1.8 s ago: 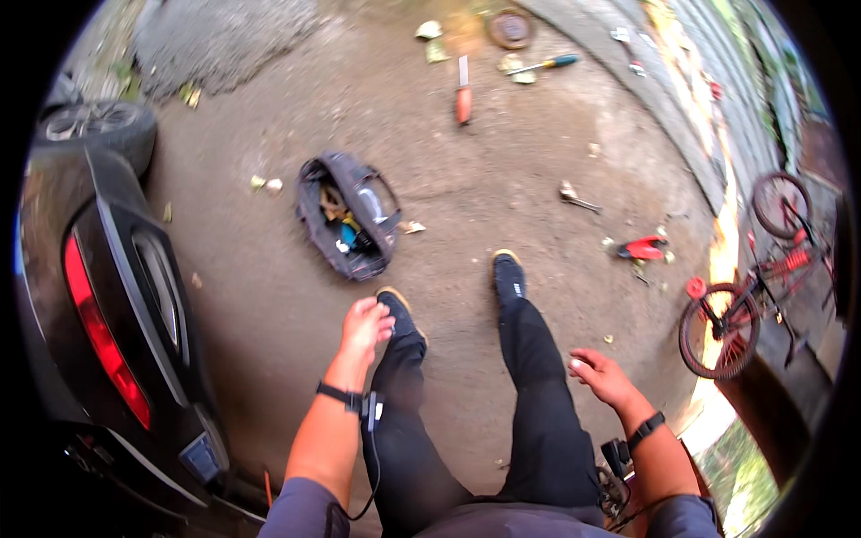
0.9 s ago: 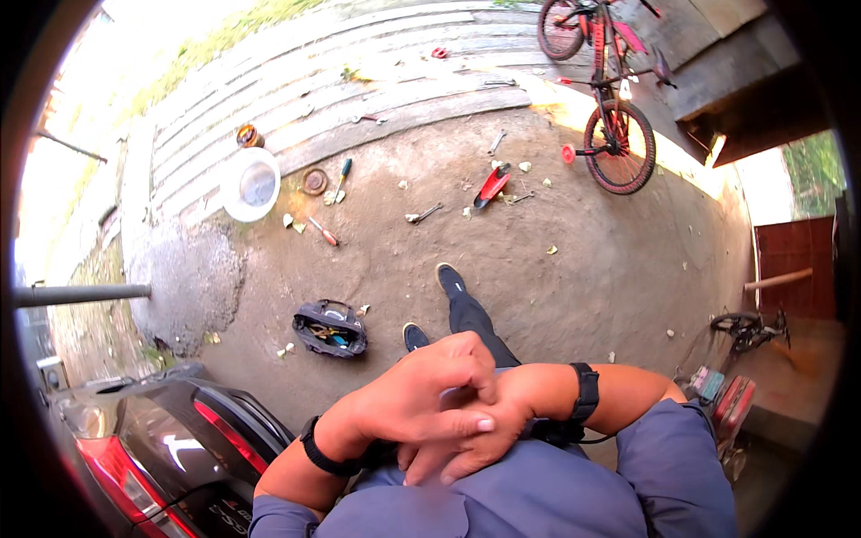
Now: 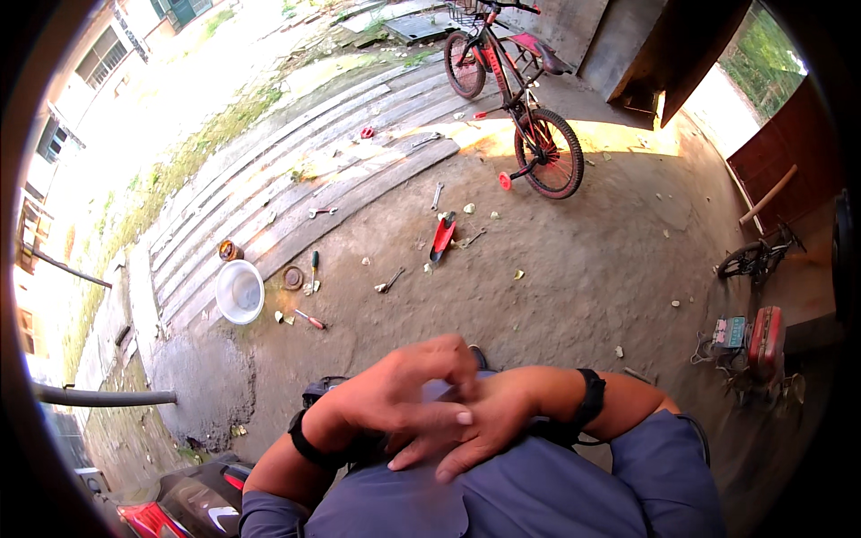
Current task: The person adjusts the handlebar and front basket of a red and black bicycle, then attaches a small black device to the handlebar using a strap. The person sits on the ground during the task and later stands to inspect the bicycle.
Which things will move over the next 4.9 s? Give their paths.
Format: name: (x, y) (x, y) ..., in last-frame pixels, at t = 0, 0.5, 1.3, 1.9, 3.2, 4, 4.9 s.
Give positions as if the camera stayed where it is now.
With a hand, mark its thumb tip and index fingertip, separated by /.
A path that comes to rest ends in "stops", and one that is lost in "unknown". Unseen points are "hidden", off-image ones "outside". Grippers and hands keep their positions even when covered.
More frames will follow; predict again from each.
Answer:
left hand: (467, 422)/(464, 402) (483, 429)/(479, 409) (488, 440)/(484, 414) (489, 440)/(485, 419) (532, 430)/(531, 408) (500, 396)/(491, 388) (470, 293)/(463, 297)
right hand: (444, 481)/(396, 467) (471, 485)/(419, 471) (474, 492)/(425, 476) (479, 496)/(429, 481) (501, 500)/(450, 485) (546, 446)/(496, 439) (500, 306)/(503, 299)

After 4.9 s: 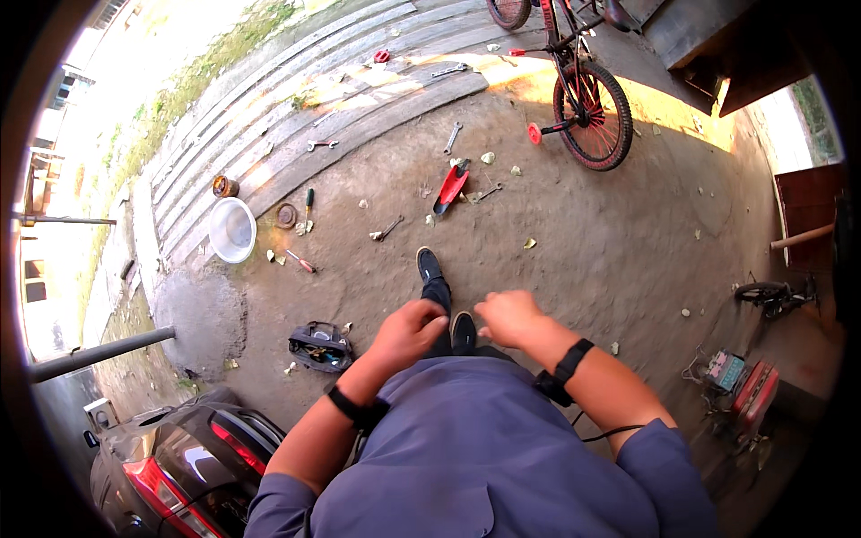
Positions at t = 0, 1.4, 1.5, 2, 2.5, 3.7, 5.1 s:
red and black bicycle with front basket: (561, 40) (561, 40) (561, 40) (561, 40) (561, 40) (561, 40) (542, 30)
left hand: (443, 322)/(436, 319) (531, 183)/(517, 191) (539, 180)/(525, 188) (517, 171)/(504, 180) (512, 164)/(498, 166) (592, 27)/(586, 23) outside
right hand: (482, 330)/(488, 319) (459, 237)/(462, 231) (458, 234)/(462, 229) (455, 227)/(460, 221) (447, 227)/(452, 219) (524, 75)/(527, 75) (594, 44)/(597, 50)

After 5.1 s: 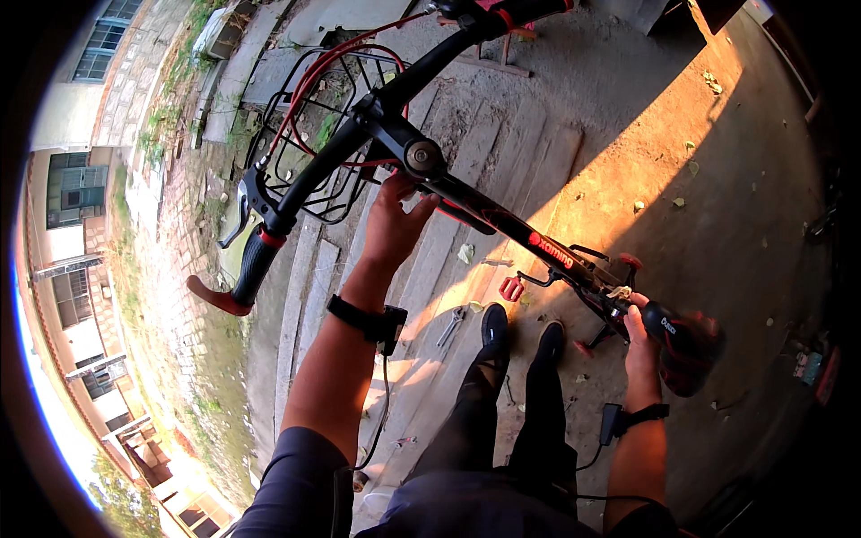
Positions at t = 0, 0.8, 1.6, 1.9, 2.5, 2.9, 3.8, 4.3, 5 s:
red and black bicycle with front basket: (518, 231) (510, 239) (509, 241) (501, 258) (485, 311) (490, 305) (484, 286) (477, 279) (478, 275)
left hand: (435, 201)/(409, 180) (413, 208)/(395, 193) (409, 192)/(400, 183) (398, 218)/(391, 206) (382, 282)/(377, 266) (382, 314)/(374, 310) (374, 314)/(364, 313) (376, 311)/(367, 313) (376, 307)/(368, 310)
right hand: (631, 309)/(634, 295) (631, 313)/(630, 306) (641, 310)/(635, 316) (648, 308)/(640, 315) (644, 302)/(640, 315) (635, 265)/(635, 274) (557, 177)/(563, 177) (525, 170)/(532, 163) (525, 229)/(538, 204)

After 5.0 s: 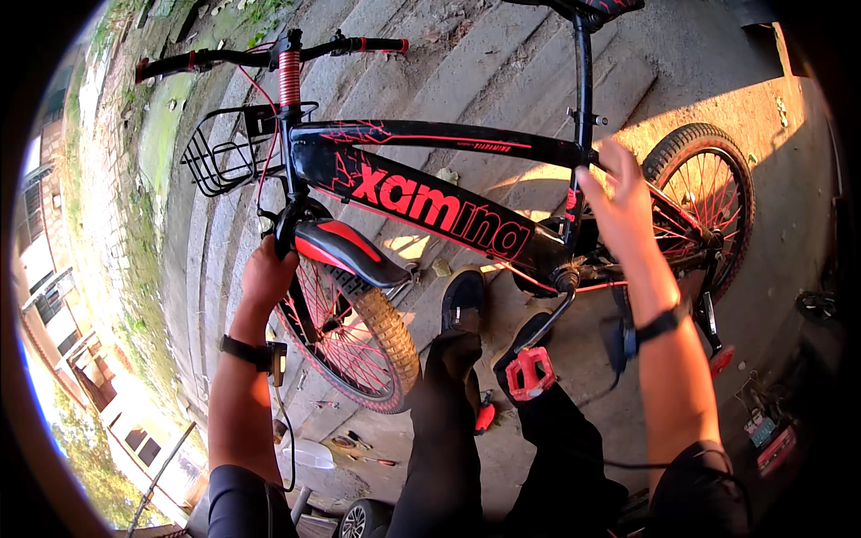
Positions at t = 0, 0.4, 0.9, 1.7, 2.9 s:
red and black bicycle with front basket: (455, 211) (469, 216) (477, 238) (468, 234) (485, 505)
left hand: (291, 250)/(278, 251) (288, 250)/(272, 250) (275, 265)/(253, 247) (228, 410)/(217, 393) (191, 521)/(201, 519)
right hand: (583, 178)/(611, 146) (567, 376)/(555, 348) (567, 377)/(567, 358) (606, 375)/(607, 370) (580, 527)/(571, 517)

